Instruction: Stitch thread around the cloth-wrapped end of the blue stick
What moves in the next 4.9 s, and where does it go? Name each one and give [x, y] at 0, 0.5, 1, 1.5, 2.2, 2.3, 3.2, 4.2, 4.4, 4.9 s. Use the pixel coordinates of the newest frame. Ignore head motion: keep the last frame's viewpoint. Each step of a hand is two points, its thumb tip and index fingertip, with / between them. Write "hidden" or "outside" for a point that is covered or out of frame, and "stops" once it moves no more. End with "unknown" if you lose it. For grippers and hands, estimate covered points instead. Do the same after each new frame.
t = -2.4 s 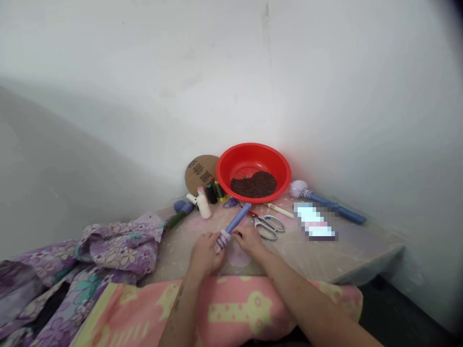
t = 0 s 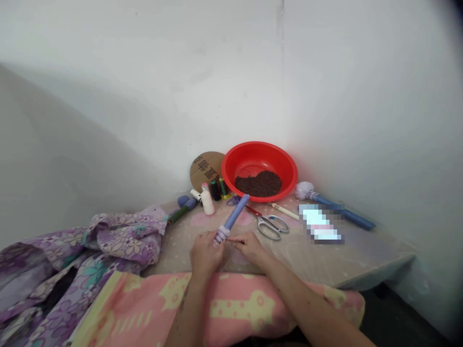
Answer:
blue stick with floral cloth-wrapped end: [230, 222] [229, 222] [229, 222] [229, 222] [230, 223] [230, 222] [229, 223] [240, 213] [243, 215] [235, 231]
sewing needle with thread: [228, 240] [229, 239] [229, 239] [228, 239] [229, 240] [229, 241] [229, 235] hidden hidden [234, 179]
left hand: [223, 240]/[219, 232] [222, 241]/[219, 232] [220, 242]/[215, 235] [220, 242]/[215, 240] [220, 241]/[215, 238] [219, 241]/[215, 238] [220, 243]/[216, 239] stops
right hand: [234, 243]/[226, 239] [231, 242]/[225, 240] [231, 242]/[226, 243] [230, 241]/[227, 244] [232, 243]/[230, 246] [231, 244]/[230, 247] [229, 239]/[230, 236] [221, 233]/[221, 235] [220, 231]/[220, 235] [239, 175]/[238, 177]

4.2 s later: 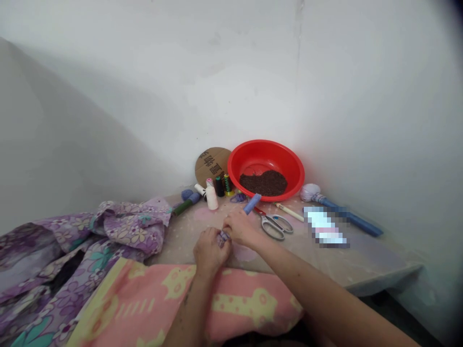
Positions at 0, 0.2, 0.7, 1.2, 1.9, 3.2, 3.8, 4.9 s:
blue stick with floral cloth-wrapped end: [246, 210] [248, 212] [240, 227] [240, 228] [241, 228] [230, 238] [242, 231] [241, 233]
sewing needle with thread: hidden hidden [243, 175] [237, 216] [254, 189] [231, 231] [239, 202] [230, 217]
right hand: [226, 229]/[225, 231] [225, 226]/[224, 230] [250, 171]/[247, 174] [237, 220]/[235, 219] [255, 187]/[254, 189] [233, 235]/[230, 234] [240, 204]/[240, 205] [231, 218]/[234, 219]

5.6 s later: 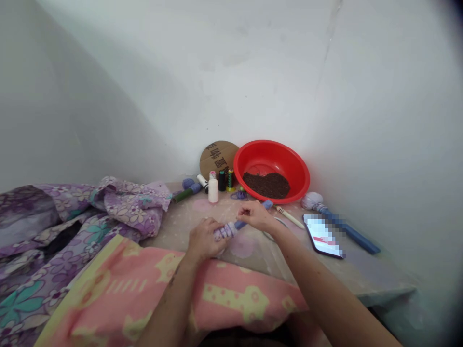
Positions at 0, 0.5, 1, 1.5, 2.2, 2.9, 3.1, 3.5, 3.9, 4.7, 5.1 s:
sewing needle with thread: [239, 214] [241, 223] [235, 236] stops
right hand: [240, 215]/[240, 217] [244, 224]/[239, 224] [239, 239]/[232, 237] [238, 239]/[232, 235] [238, 239]/[232, 236] [236, 239]/[229, 236] [236, 239]/[229, 237] [235, 238]/[230, 241] stops

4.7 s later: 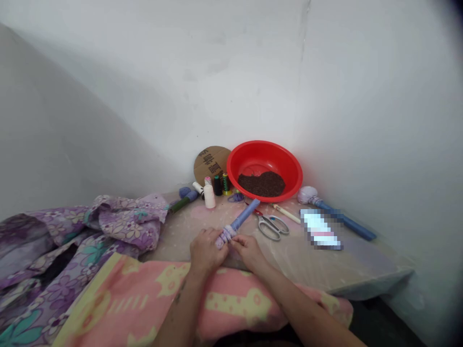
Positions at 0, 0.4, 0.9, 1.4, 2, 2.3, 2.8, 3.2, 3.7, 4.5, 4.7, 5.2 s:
blue stick with floral cloth-wrapped end: [236, 225] [236, 224] [236, 225] [236, 224] [235, 223] [234, 222] [234, 222] [238, 221] [234, 222] [233, 222] [233, 223] [229, 236]
sewing needle with thread: [230, 240] [230, 240] [230, 239] [230, 239] [231, 239] [231, 239] [237, 232] [243, 224] [253, 212] [297, 200] [254, 213] [229, 229]
right hand: [232, 242]/[228, 246] [232, 242]/[230, 246] [232, 239]/[231, 242] [232, 239]/[230, 243] [233, 241]/[230, 241] [233, 240]/[230, 238] [233, 239]/[231, 235] [233, 241]/[231, 233] [259, 213]/[257, 210] [308, 217]/[301, 197] [258, 217]/[256, 218] [232, 228]/[231, 229]

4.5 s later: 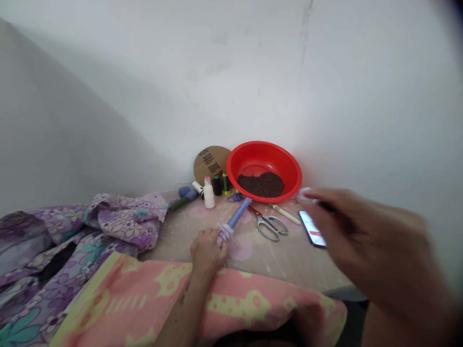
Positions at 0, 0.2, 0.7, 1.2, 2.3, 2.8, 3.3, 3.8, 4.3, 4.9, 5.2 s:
blue stick with floral cloth-wrapped end: [232, 222] [233, 222] [229, 236] [236, 239] [244, 235] [238, 241] [244, 236] [242, 239] [241, 240] [244, 238] [239, 241]
sewing needle with thread: [298, 200] [254, 213] [229, 229] [229, 227] [271, 180] [232, 234] [255, 204] [236, 226] [235, 233] [239, 219] [234, 233]
left hand: [223, 242]/[221, 234] [223, 242]/[222, 234] [221, 246]/[224, 235] [233, 243]/[224, 233] [233, 247]/[225, 239] stops
right hand: [309, 218]/[301, 197] [258, 217]/[256, 218] [232, 228]/[230, 229] [231, 230]/[230, 233] [274, 180]/[271, 183] [235, 237]/[233, 237] [257, 204]/[256, 206] [237, 228]/[237, 230] [237, 235]/[235, 235] [241, 221]/[237, 219] [236, 236]/[235, 237]

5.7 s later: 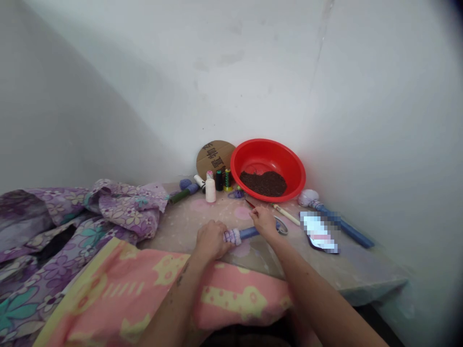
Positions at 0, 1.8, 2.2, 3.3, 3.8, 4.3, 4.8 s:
blue stick with floral cloth-wrapped end: [245, 233] [239, 223] [239, 223] [236, 220] stops
sewing needle with thread: [250, 211] [268, 179] [404, 153] [231, 228] [231, 228] [232, 219] [230, 226]
left hand: [232, 244]/[227, 236] [231, 236]/[227, 226] [230, 234]/[232, 227] [221, 236]/[223, 227] stops
right hand: [253, 212]/[252, 214] [267, 187]/[260, 181] [376, 168]/[360, 154] [232, 231]/[228, 232] [233, 233]/[228, 226] [234, 222]/[231, 218] [232, 228]/[232, 228]

